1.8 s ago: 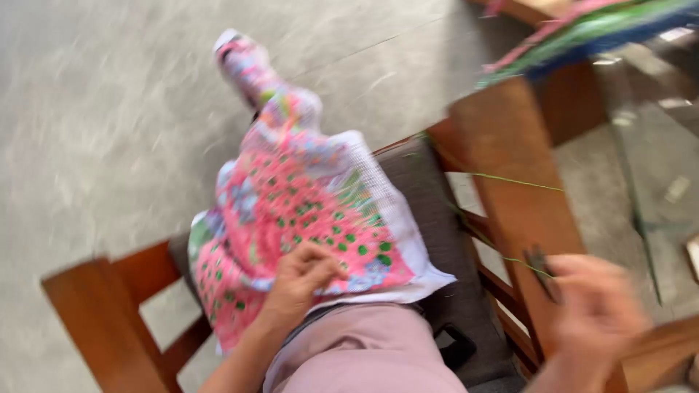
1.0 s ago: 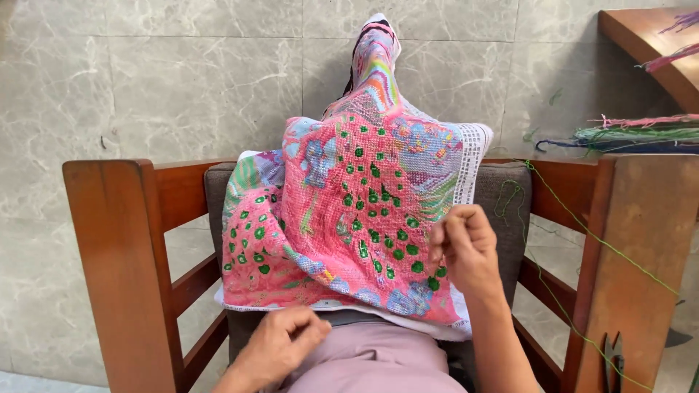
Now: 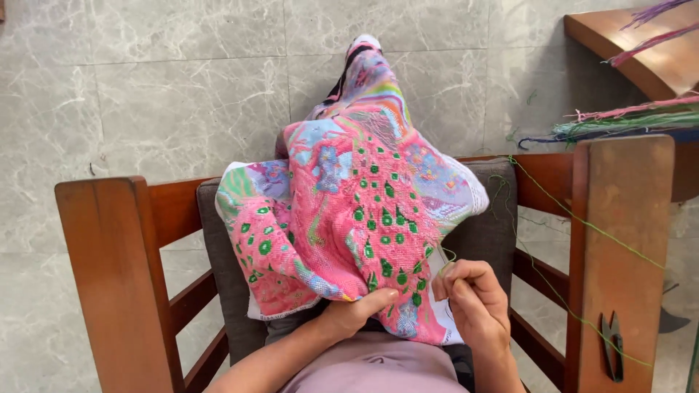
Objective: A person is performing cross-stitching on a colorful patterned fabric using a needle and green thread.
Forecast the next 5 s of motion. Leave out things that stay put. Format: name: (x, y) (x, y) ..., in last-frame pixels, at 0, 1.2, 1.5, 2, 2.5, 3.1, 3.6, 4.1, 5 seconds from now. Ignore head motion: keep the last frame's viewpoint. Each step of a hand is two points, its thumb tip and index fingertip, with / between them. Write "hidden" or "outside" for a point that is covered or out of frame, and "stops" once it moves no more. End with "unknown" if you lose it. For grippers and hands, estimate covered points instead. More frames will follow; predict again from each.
colorful cross-stitch fabric: (355, 213) (376, 231) (371, 227) (370, 222) (371, 228) (376, 227) (377, 226) (380, 231) (379, 226)
needle with green thread: (446, 267) (490, 353) (439, 351) (437, 351) (435, 350) (430, 347) (426, 343) (432, 353) outside
left hand: (397, 290)/(400, 275) (436, 356)/(438, 322) (431, 341)/(437, 315) (427, 335)/(435, 310) (429, 344)/(435, 312) (424, 342)/(434, 312) (421, 340)/(426, 299) (427, 358)/(433, 321) (432, 356)/(409, 364)
right hand: (460, 284)/(450, 280) (507, 368)/(502, 364) (453, 357)/(446, 348) (450, 356)/(444, 350) (450, 355)/(442, 348) (444, 354)/(438, 346) (436, 350)/(433, 344) (443, 354)/(439, 350) outside

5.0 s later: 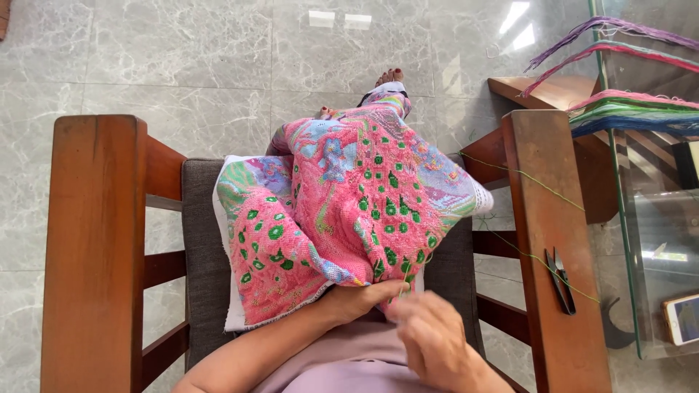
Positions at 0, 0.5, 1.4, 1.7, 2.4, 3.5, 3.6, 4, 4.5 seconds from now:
needle with green thread: (400, 295) (442, 292) (406, 264) (407, 264) (399, 262) (390, 265) (394, 260) (411, 245) (558, 211)
left hand: (409, 285)/(387, 294) (400, 268)/(402, 241) (400, 265)/(404, 241) (404, 263)/(407, 243) (392, 261)/(401, 257) (406, 277)/(411, 260) (403, 279)/(408, 268) stops
right hand: (408, 332)/(403, 334) (454, 306)/(451, 307) (421, 265)/(411, 260) (417, 266)/(416, 258) (404, 263)/(405, 257) (399, 263)/(397, 260) (405, 260)/(404, 255) (416, 244)/(408, 247) (572, 211)/(567, 216)

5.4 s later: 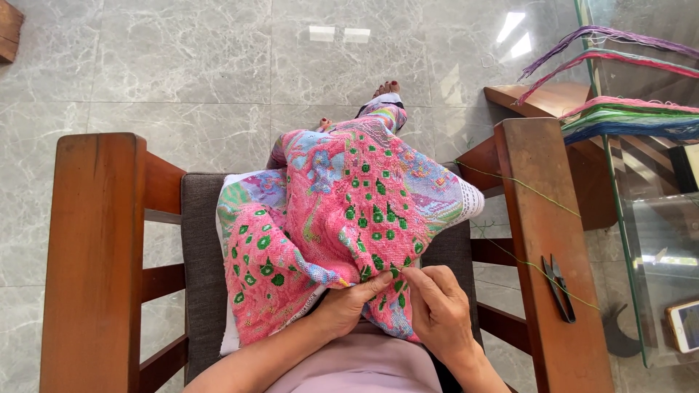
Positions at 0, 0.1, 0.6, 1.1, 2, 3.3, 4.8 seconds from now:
needle with green thread: (400, 272) (400, 272) (397, 267) (397, 266) (396, 278) (421, 287) (407, 274)
left hand: (391, 271)/(395, 250) (391, 271)/(397, 251) (389, 270)/(388, 239) (386, 268)/(388, 239) (404, 281)/(407, 265) (399, 287)/(403, 275) (403, 284)/(403, 277)
right hand: (414, 280)/(406, 268) (418, 280)/(405, 269) (418, 273)/(403, 265) (414, 268)/(402, 261) (403, 282)/(404, 268) (429, 300)/(423, 304) (419, 280)/(409, 270)

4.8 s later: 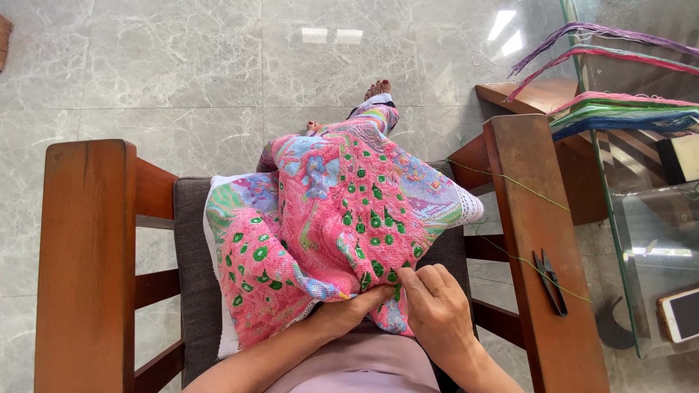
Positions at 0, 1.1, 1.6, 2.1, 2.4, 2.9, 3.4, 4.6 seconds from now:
needle with green thread: (396, 273) (387, 275) (394, 274) (382, 276) (435, 240) (395, 277) (395, 276) (389, 271)
left hand: (394, 283)/(393, 276) (382, 272)/(388, 246) (394, 282)/(399, 260) (393, 286)/(400, 276) (393, 289)/(393, 272) (386, 272)/(391, 248) (387, 275)/(390, 247) (380, 271)/(390, 254)
right hand: (409, 278)/(399, 268) (394, 274)/(389, 269) (401, 275)/(398, 269) (393, 277)/(387, 268) (488, 223)/(489, 220) (410, 283)/(403, 272) (410, 281)/(401, 270) (400, 272)/(394, 268)

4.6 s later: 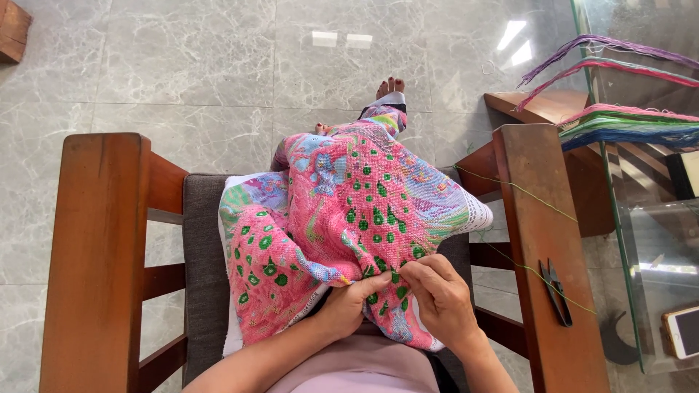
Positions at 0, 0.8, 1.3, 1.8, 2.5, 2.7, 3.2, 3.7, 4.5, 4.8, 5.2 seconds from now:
colorful cross-stitch fabric: (349, 224) (351, 225) (348, 227) (350, 229) (333, 222) stops
needle with green thread: (398, 273) (408, 277) (401, 297) (397, 299) (390, 302) (409, 313) (367, 313) (376, 316) (383, 306) (382, 316) (373, 293)
small needle threader: hidden hidden hidden hidden hidden hidden hidden hidden (581, 272) (389, 312) (392, 308)
left hand: (388, 273)/(398, 256) (402, 283)/(408, 265) (402, 291)/(407, 282) (399, 289)/(402, 266) (375, 328)/(390, 307) (382, 322)/(401, 312) (353, 312)/(362, 303) (364, 321)/(373, 311) (378, 312)/(379, 307) (378, 320)/(379, 312) (373, 301)/(374, 296)
right hand: (408, 275)/(402, 270) (417, 278)/(414, 272) (407, 319)/(406, 324) (481, 365)/(506, 385) (408, 317)/(402, 309) (412, 322)/(417, 328) (644, 227)/(640, 222) (608, 268)/(659, 258) (624, 273)/(619, 278) (397, 317)/(399, 304) (376, 289)/(378, 277)

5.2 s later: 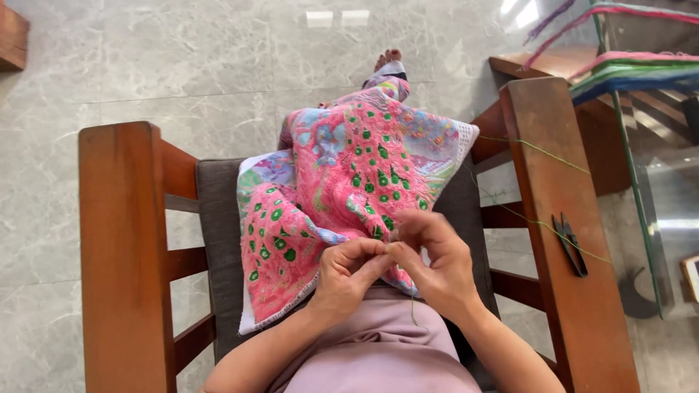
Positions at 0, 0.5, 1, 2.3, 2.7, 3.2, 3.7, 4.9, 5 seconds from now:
needle with green thread: (391, 253) (411, 265) (415, 259) (416, 265) (417, 265) (415, 265) (422, 269) (379, 284) (381, 283)
small needle threader: (411, 266) (413, 261) (420, 255) (425, 264) (426, 264) (423, 264) (428, 267) (386, 281) (388, 281)
left hand: (392, 260)/(392, 256) (408, 270)/(408, 262) (413, 261)/(413, 259) (421, 271)/(416, 267) (422, 272)/(415, 268) (420, 269)/(413, 265) (422, 275)/(418, 267) (374, 313)/(366, 321) (375, 313)/(367, 320)
right hand: (394, 247)/(396, 235) (421, 271)/(414, 266) (429, 261)/(430, 265) (437, 270)/(445, 279) (439, 271)/(446, 280) (434, 273)/(443, 281) (442, 270)/(452, 279) (395, 281)/(406, 287) (399, 281)/(410, 287)

